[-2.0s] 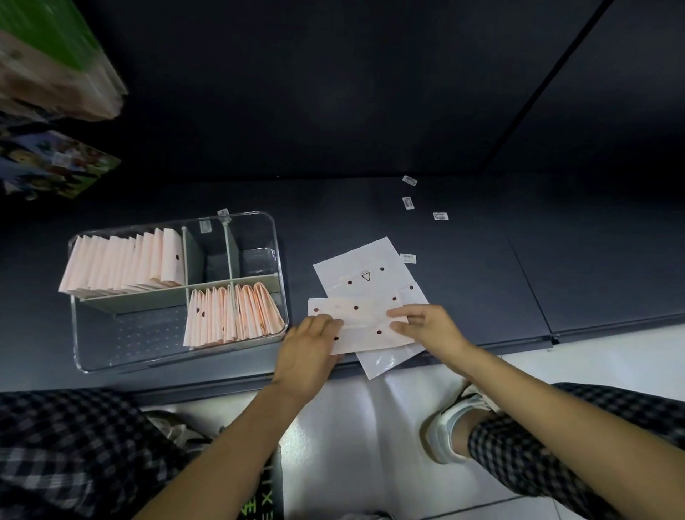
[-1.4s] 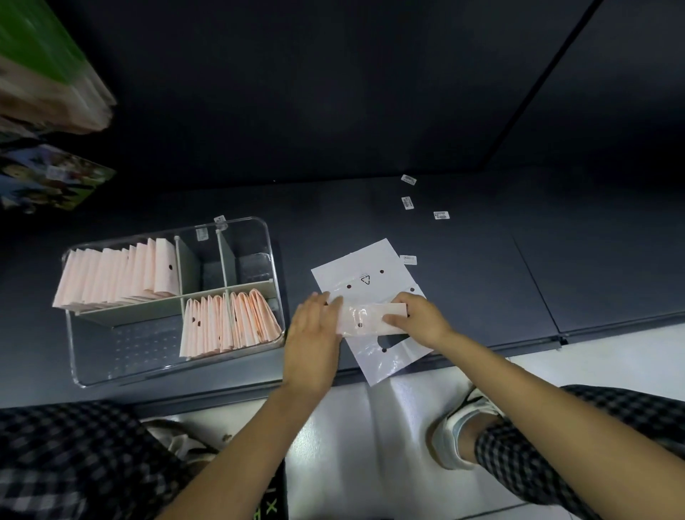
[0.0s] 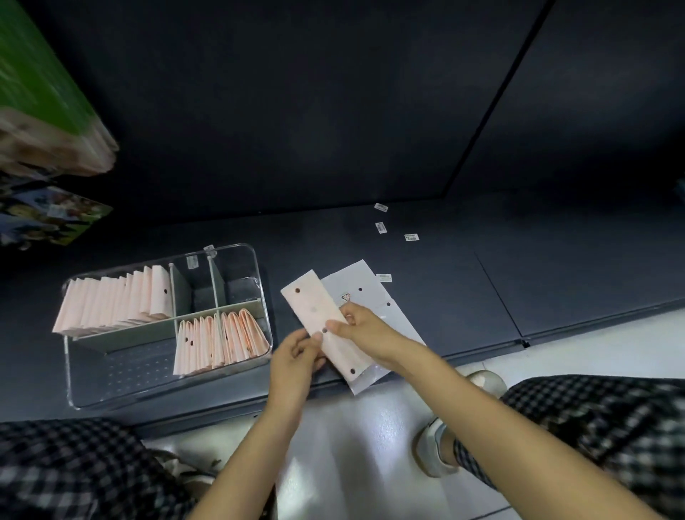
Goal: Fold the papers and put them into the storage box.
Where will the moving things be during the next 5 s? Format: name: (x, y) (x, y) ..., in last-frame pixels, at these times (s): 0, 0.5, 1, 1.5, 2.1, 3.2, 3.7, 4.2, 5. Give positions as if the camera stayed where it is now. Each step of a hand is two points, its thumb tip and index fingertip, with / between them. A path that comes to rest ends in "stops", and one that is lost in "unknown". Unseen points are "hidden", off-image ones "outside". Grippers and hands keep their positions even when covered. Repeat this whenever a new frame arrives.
pink paper with dark dots: (326, 326) (331, 334) (326, 362) (316, 369) (294, 334) (249, 334) hidden hidden hidden
pink paper with dark dots: (369, 300) (369, 300) (369, 300) (369, 300) (369, 300) (369, 300) (353, 333) (338, 331) (340, 322)
left hand: (317, 336)/(319, 331) (314, 335)/(320, 335) (292, 336)/(305, 335) (296, 336)/(302, 343) (265, 334)/(275, 340) (245, 340)/(246, 330) (256, 335)/(258, 327) (324, 368)/(317, 342) (336, 404)/(329, 367)
right hand: (324, 321)/(330, 322) (333, 330)/(335, 331) (335, 334)/(327, 335) (326, 327)/(313, 326) (303, 347)/(300, 353) (266, 355)/(272, 345) (382, 402)/(368, 392) (326, 310)/(330, 309) (341, 380)/(340, 356)

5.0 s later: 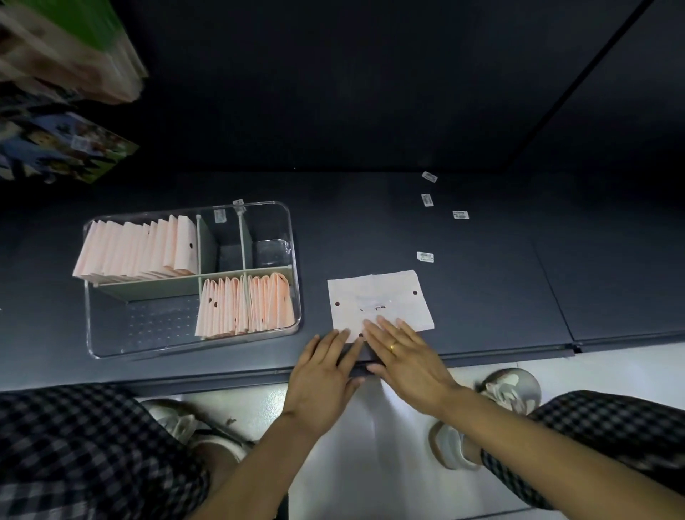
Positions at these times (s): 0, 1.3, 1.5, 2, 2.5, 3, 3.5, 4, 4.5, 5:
pink paper with dark dots: (379, 303) (383, 332) (380, 331) (374, 325) (375, 330) (375, 363) (370, 356) (382, 370) (355, 362) (342, 325)
left hand: (360, 386)/(356, 346) (343, 343)/(332, 352) (343, 332)/(332, 340) (380, 386)/(373, 341) (376, 374)/(369, 337) (365, 365)/(373, 370) (361, 344)/(367, 348) (344, 329)/(353, 322) (333, 308)/(344, 315) (327, 322)/(328, 325)
right hand: (369, 363)/(370, 336) (398, 318)/(400, 320) (387, 319)/(389, 318) (380, 307)/(385, 306) (389, 315)/(382, 313) (385, 352)/(376, 355) (376, 334)/(365, 342) (382, 330)/(378, 325) (382, 315)/(368, 321) (353, 291)/(350, 293)

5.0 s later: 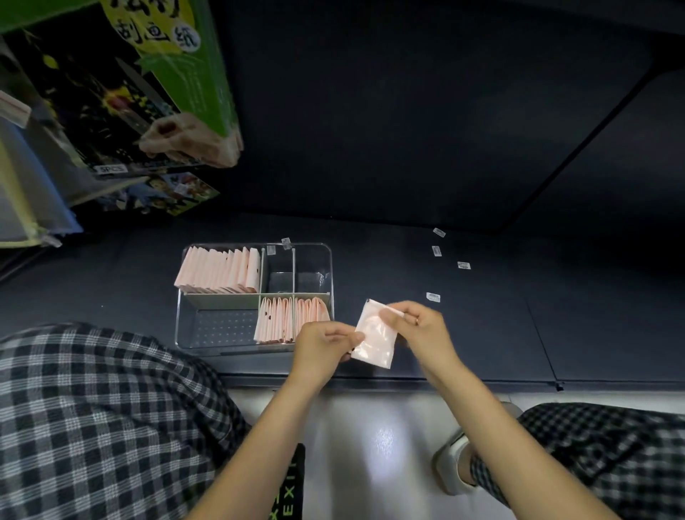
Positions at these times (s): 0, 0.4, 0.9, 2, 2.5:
pink paper with dark dots: (376, 333) (370, 327) (356, 319) (321, 318) (341, 313)
clear divided storage box: (255, 298) (255, 298) (255, 298) (257, 295) (275, 291)
left hand: (361, 334)/(362, 335) (322, 304)/(323, 299) (332, 331)/(325, 328) (298, 322)/(287, 309) (303, 314)/(273, 296)
right hand: (381, 313)/(380, 314) (369, 337)/(365, 339) (358, 326)/(357, 337) (322, 315)/(330, 323) (339, 314)/(351, 327)

